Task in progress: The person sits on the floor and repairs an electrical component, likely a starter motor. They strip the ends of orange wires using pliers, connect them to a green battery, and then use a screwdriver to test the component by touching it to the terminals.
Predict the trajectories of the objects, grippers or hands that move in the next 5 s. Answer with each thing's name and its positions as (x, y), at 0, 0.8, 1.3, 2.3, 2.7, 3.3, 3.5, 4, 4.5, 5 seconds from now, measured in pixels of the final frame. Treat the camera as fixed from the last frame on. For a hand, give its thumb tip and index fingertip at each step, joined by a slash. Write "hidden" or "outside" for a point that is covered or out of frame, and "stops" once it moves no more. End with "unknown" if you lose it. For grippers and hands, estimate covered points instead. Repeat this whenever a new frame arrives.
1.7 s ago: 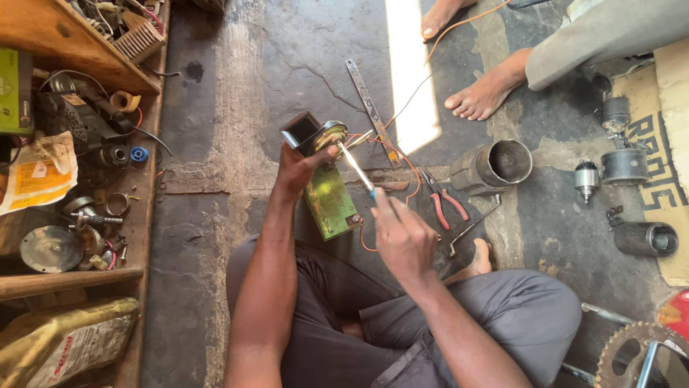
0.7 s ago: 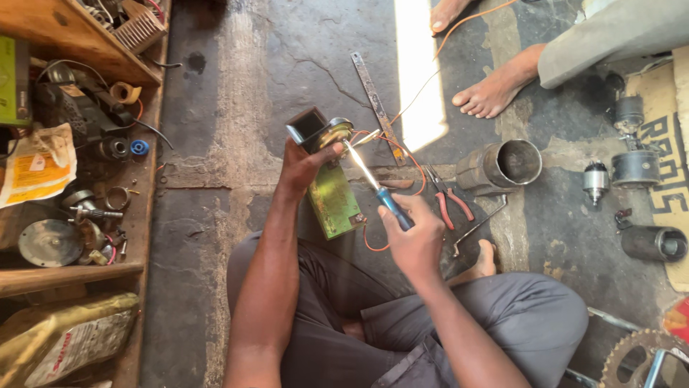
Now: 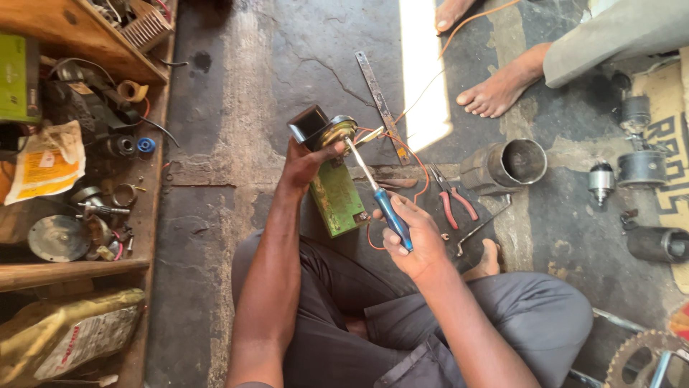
blue-handled screwdriver: (378, 192) (381, 194) (379, 189) (378, 189) (379, 192) (377, 193) (380, 195) (378, 191) (378, 186) (365, 178)
left hand: (342, 147)/(335, 131) (344, 149)/(338, 131) (344, 149)/(337, 132) (344, 150)/(333, 128) (342, 150)/(333, 129) (344, 152)/(334, 130) (344, 151)/(334, 128) (344, 151)/(335, 132) (340, 146)/(332, 127) (320, 133)/(318, 118)
right hand: (398, 201)/(388, 196) (398, 201)/(386, 193) (381, 209)/(391, 189) (383, 210)/(389, 190) (399, 203)/(386, 199) (384, 210)/(389, 194) (396, 204)/(386, 200) (380, 211)/(390, 191) (387, 203)/(382, 188) (372, 201)/(381, 180)

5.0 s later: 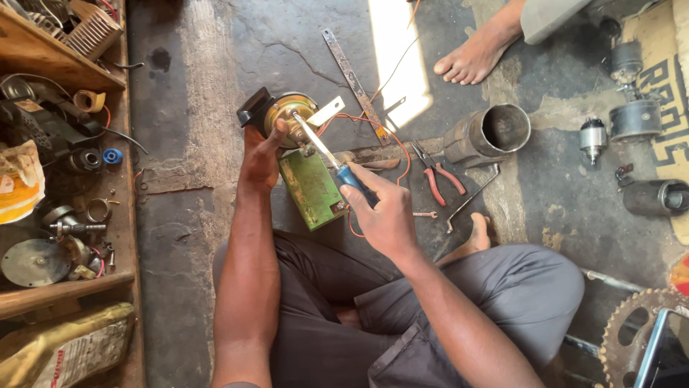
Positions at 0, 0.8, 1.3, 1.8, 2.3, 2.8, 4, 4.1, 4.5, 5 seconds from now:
blue-handled screwdriver: (337, 165) (347, 173) (346, 174) (347, 174) (350, 174) (350, 181) (381, 162) (379, 163) (372, 163) (350, 179)
left hand: (286, 123)/(284, 106) (304, 140)/(291, 117) (305, 140)/(293, 121) (305, 141)/(294, 122) (308, 140)/(296, 121) (313, 138)/(298, 119) (302, 132)/(289, 118) (304, 134)/(291, 119) (306, 139)/(290, 114) (304, 136)/(291, 112)
right hand: (346, 188)/(355, 165) (353, 193)/(361, 171) (353, 195)/(361, 172) (354, 196)/(363, 173) (356, 199)/(357, 172) (359, 189)/(350, 180) (385, 188)/(385, 162) (384, 188)/(384, 163) (378, 191)/(378, 165) (356, 201)/(360, 180)

